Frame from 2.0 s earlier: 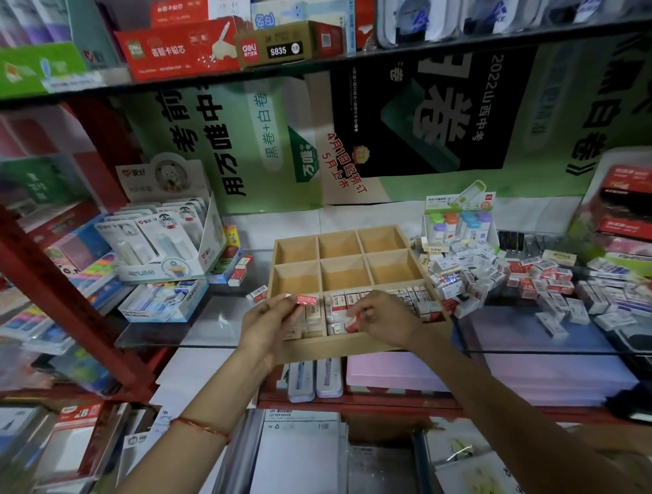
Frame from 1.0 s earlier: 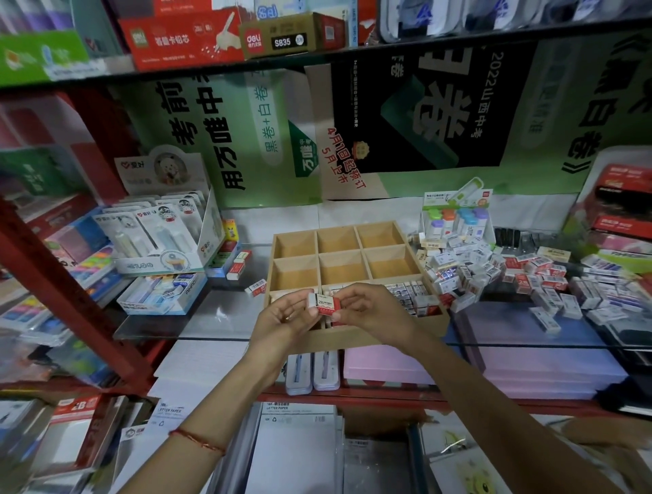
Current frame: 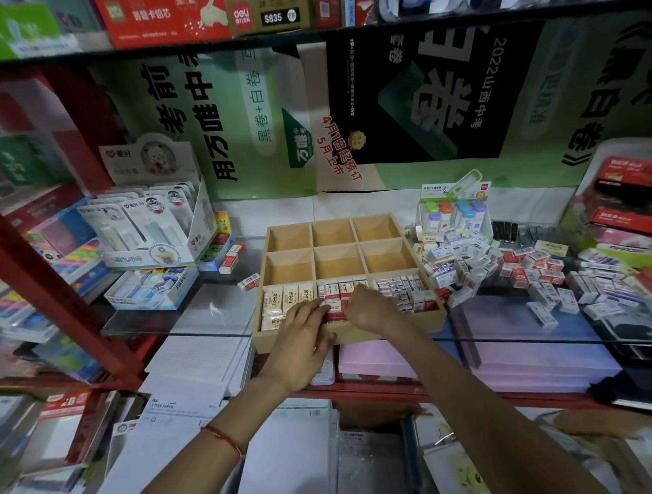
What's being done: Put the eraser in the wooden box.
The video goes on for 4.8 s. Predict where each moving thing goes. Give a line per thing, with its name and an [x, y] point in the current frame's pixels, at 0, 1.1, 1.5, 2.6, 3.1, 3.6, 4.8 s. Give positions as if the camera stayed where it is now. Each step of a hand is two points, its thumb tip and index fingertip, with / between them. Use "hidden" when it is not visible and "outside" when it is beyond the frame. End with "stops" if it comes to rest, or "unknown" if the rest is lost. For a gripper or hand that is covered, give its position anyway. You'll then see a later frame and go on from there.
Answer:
red and white eraser: [234, 251] [234, 251] [234, 251] [238, 289] [295, 275] [350, 296] [333, 301]
left hand: [332, 326]/[328, 297] [227, 312]/[231, 291] [256, 274]/[241, 250] [243, 293]/[233, 283] [299, 284]/[292, 256] [352, 305]/[344, 273] [325, 319]/[323, 287]
right hand: [350, 303]/[354, 299] [317, 281]/[323, 256] [311, 282]/[322, 257] [315, 283]/[328, 262] [364, 253]/[361, 248] [365, 295]/[364, 289] [342, 305]/[338, 294]

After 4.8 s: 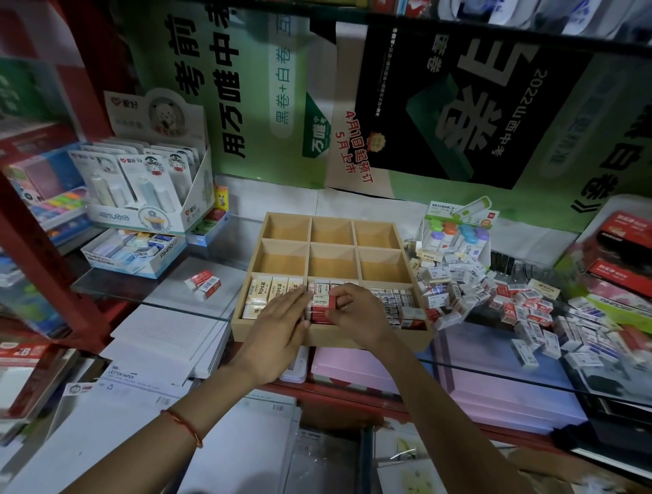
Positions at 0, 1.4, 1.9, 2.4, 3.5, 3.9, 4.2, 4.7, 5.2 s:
red and white eraser: [198, 279] hidden [204, 279] [287, 288] [328, 315] hidden hidden hidden hidden
red and white eraser: [208, 287] hidden [212, 285] hidden [291, 285] [285, 288] [289, 296] [321, 305] [469, 343]
left hand: [312, 319]/[315, 285] [224, 287]/[223, 263] [216, 289]/[199, 275] [290, 293]/[290, 290] [292, 286]/[294, 294] [286, 287]/[282, 303] [290, 296]/[289, 308] [316, 306]/[326, 303] [412, 336]/[427, 333]
right hand: [331, 308]/[328, 296] [365, 291]/[362, 274] [359, 297]/[360, 278] [320, 301]/[323, 258] [335, 318]/[334, 312] [344, 317]/[333, 313] [340, 318]/[339, 301] [337, 306]/[331, 293] [483, 352]/[479, 355]

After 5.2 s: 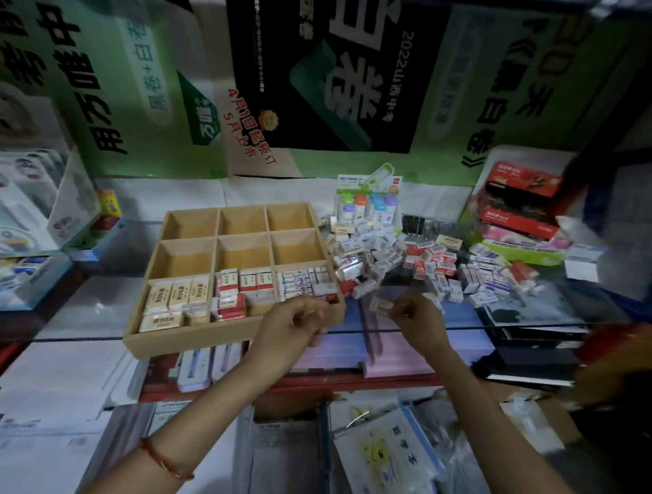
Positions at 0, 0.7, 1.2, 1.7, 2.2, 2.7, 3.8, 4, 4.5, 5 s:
left hand: [318, 311]/[331, 306] [330, 303]/[351, 297] [237, 297]/[253, 293] [155, 341]/[176, 310] [207, 344]/[215, 311] [219, 352]/[218, 309] [334, 364]/[333, 295] [337, 366]/[335, 293] [340, 355]/[329, 285] [343, 343]/[328, 282]
right hand: [396, 311]/[392, 315] [425, 269]/[431, 259] [417, 264]/[428, 265] [243, 303]/[246, 294] [247, 315]/[240, 301] [351, 273]/[346, 257] [377, 277]/[376, 268] [386, 273]/[386, 273] [398, 284]/[396, 281] [345, 288]/[340, 285]

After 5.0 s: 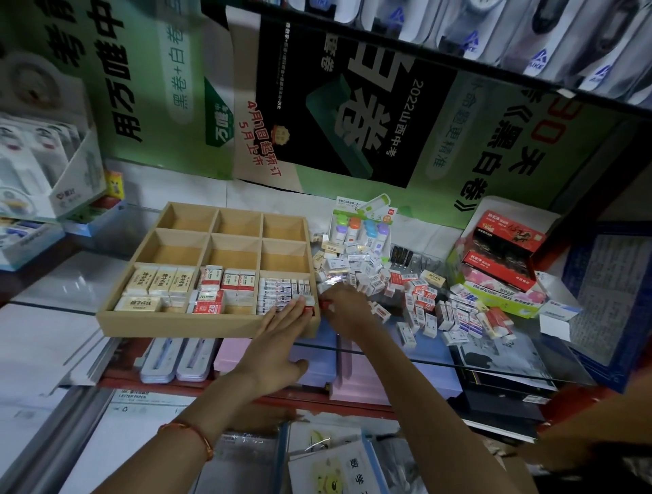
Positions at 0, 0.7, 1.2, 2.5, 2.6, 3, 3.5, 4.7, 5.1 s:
red and white eraser: [326, 305] [277, 277] [242, 297] [239, 307] [239, 307] [239, 307] [239, 307] hidden hidden
left hand: [309, 355]/[307, 293] [255, 347]/[269, 301] [186, 344]/[194, 302] [205, 363]/[217, 304] [209, 368]/[217, 306] [305, 354]/[308, 304] [305, 363]/[309, 306] [212, 365]/[209, 304] [211, 374]/[208, 307]
right hand: [324, 304]/[320, 301] [280, 286]/[284, 269] [242, 300]/[239, 284] [269, 265]/[266, 266] [319, 263]/[317, 260] [401, 314]/[401, 321] [391, 294]/[393, 266] [241, 285]/[247, 287] [243, 293]/[249, 285]

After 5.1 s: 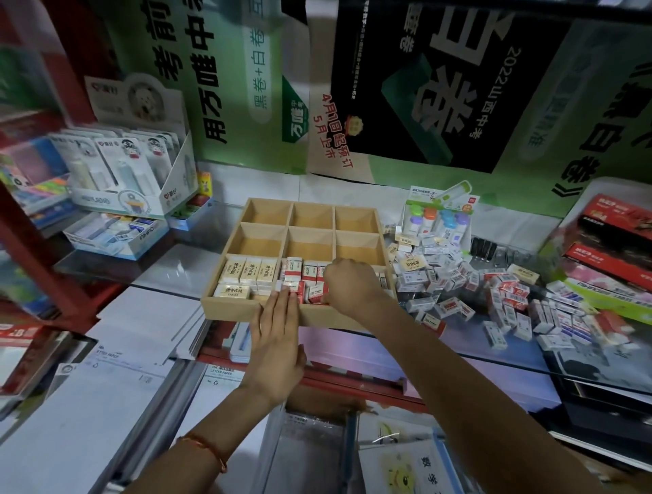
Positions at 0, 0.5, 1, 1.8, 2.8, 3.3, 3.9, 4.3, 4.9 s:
red and white eraser: hidden hidden hidden [388, 301] [327, 282] [312, 270] hidden hidden [315, 283]
left hand: [295, 360]/[291, 297] [291, 369]/[291, 299] [300, 357]/[287, 285] [277, 373]/[280, 299] [311, 324]/[311, 270] [278, 348]/[291, 287] [275, 353]/[287, 294] [281, 342]/[285, 282] [290, 328]/[289, 271]
right hand: [324, 285]/[328, 277] [321, 291]/[323, 279] [341, 275]/[335, 272] [391, 303]/[389, 292] [319, 293]/[319, 276] [323, 284]/[322, 271] [313, 282]/[310, 268] [313, 287]/[310, 273] [308, 290]/[306, 272]

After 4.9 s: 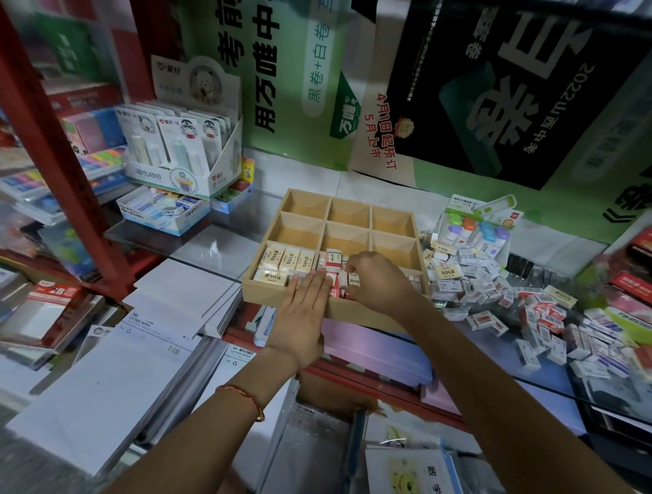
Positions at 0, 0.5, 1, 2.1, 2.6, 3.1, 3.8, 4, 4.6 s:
red and white eraser: [352, 279] hidden hidden [364, 270] stops
red and white eraser: [333, 258] [333, 258] [333, 258] hidden [319, 240] [349, 268] [330, 278] [332, 289] hidden
left hand: [324, 320]/[330, 265] [320, 323]/[330, 268] [324, 321]/[329, 263] [331, 270]/[347, 247] [323, 248]/[323, 220] [354, 278]/[359, 248] [330, 285]/[344, 265] [327, 299]/[340, 280] [332, 307]/[346, 283]
right hand: [346, 285]/[345, 268] [348, 276]/[344, 263] [361, 284]/[351, 276] [370, 318]/[370, 294] [363, 318]/[370, 294] [362, 317]/[367, 297] [362, 282]/[357, 272] [358, 290]/[347, 280] [392, 289]/[379, 276]

